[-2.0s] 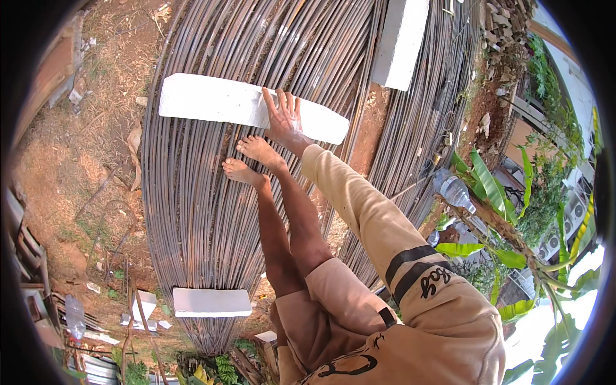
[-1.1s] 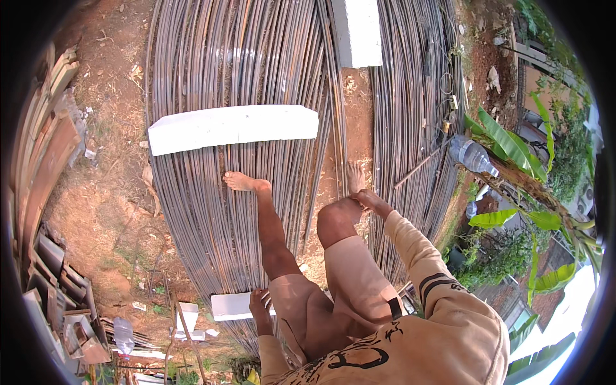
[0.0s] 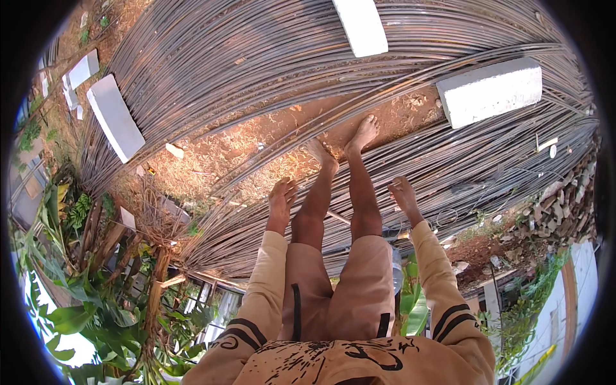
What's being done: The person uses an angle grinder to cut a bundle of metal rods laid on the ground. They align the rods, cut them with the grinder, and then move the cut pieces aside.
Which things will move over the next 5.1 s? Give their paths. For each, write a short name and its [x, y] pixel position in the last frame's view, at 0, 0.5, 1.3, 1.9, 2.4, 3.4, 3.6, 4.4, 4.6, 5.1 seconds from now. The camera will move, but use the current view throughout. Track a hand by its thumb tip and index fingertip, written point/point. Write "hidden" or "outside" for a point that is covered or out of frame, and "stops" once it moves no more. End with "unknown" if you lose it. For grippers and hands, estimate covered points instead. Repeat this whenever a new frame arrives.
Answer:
bundle of metal rods: [318, 128] [318, 128] [328, 122] [332, 118] [332, 122] [347, 118] [348, 118] [319, 130] [299, 136] [232, 104]
left hand: [283, 181]/[287, 177] [300, 136]/[310, 140] [294, 137]/[308, 134] [285, 141]/[299, 135] [268, 147]/[279, 148] [283, 141]/[288, 138] [284, 139]/[290, 138] [237, 156]/[241, 159] [215, 161]/[218, 165] [158, 137]/[159, 141]
right hand: [388, 186]/[394, 181] [348, 116]/[337, 93] [351, 121]/[344, 111] [342, 116]/[336, 107] [340, 124]/[334, 108] [400, 84]/[398, 85] [410, 78]/[401, 78] [388, 80]/[375, 80] [366, 89]/[352, 92] [258, 61]/[245, 68]

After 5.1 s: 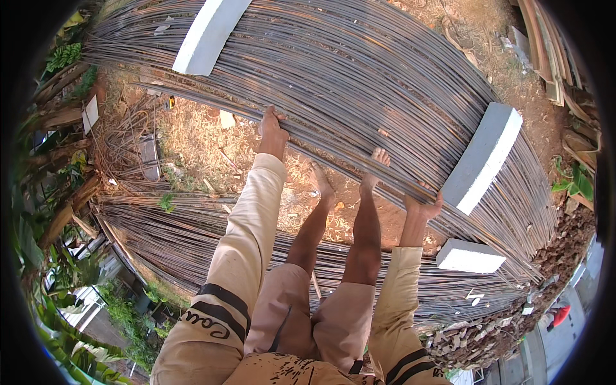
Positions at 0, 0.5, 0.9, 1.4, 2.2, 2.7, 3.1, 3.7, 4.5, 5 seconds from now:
bundle of metal rods: [346, 154] [354, 106] [362, 91] [369, 79] [360, 91] [415, 105] stops
bundle of metal rods: [346, 173] [346, 173] [346, 173] [346, 173] [346, 173] [346, 173] [346, 173] [357, 192] [379, 241] [364, 234]
left hand: [270, 106]/[271, 113] [290, 69]/[294, 73] [272, 61]/[275, 64] [239, 51]/[242, 52] [258, 38]/[255, 56] [308, 155]/[305, 164] [329, 164]/[323, 172] [329, 167]/[328, 167] [326, 202]/[320, 217] [272, 176]/[268, 202]
right hand: [441, 193]/[431, 186] [443, 144]/[434, 139] [431, 128]/[423, 125] [413, 107]/[407, 105] [395, 119]/[385, 120] [376, 223]/[375, 225] [395, 203]/[392, 208] [394, 200]/[393, 204] [445, 259]/[440, 251] [446, 255]/[438, 257]

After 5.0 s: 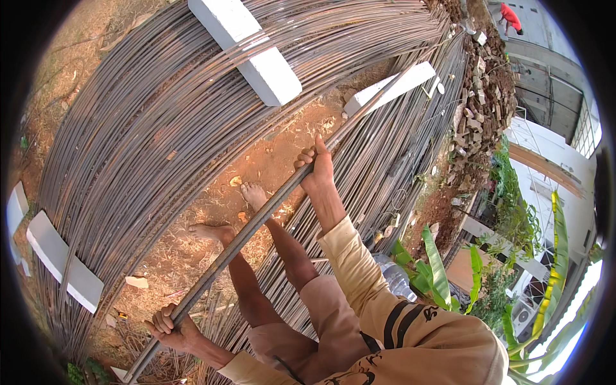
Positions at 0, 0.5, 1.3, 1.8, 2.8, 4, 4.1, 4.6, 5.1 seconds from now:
bundle of metal rods: [245, 234] [210, 289] [212, 253] [203, 233] [139, 236] [113, 212] [113, 213] [114, 217] [107, 213]
left hand: [145, 320]/[163, 332] [148, 370]/[139, 339] [117, 358]/[134, 361] [110, 345]/[124, 344] [78, 320]/[85, 320] [85, 277]/[90, 258] [84, 279]/[88, 259] [80, 273]/[87, 254] [90, 262]/[107, 253]
right hand: [321, 135]/[316, 149] [249, 205]/[247, 215] [349, 148]/[316, 147] [332, 116]/[320, 121] [184, 148]/[178, 155] [154, 156]/[150, 159] [154, 156]/[151, 159] [148, 154]/[161, 158] [151, 164]/[168, 169]

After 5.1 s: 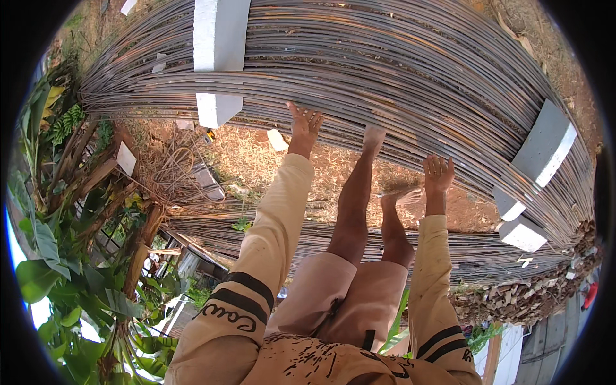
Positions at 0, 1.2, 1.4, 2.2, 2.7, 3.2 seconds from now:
left hand: [287, 101]/[302, 107] [256, 196]/[261, 191] [237, 191]/[242, 188] [205, 174]/[211, 173] [208, 112]/[216, 109] [180, 83]/[194, 80]
right hand: [451, 157]/[440, 158] [357, 221]/[358, 219] [327, 199]/[329, 197] [240, 76]/[252, 66] [237, 69]/[243, 59] [222, 53]/[238, 42]

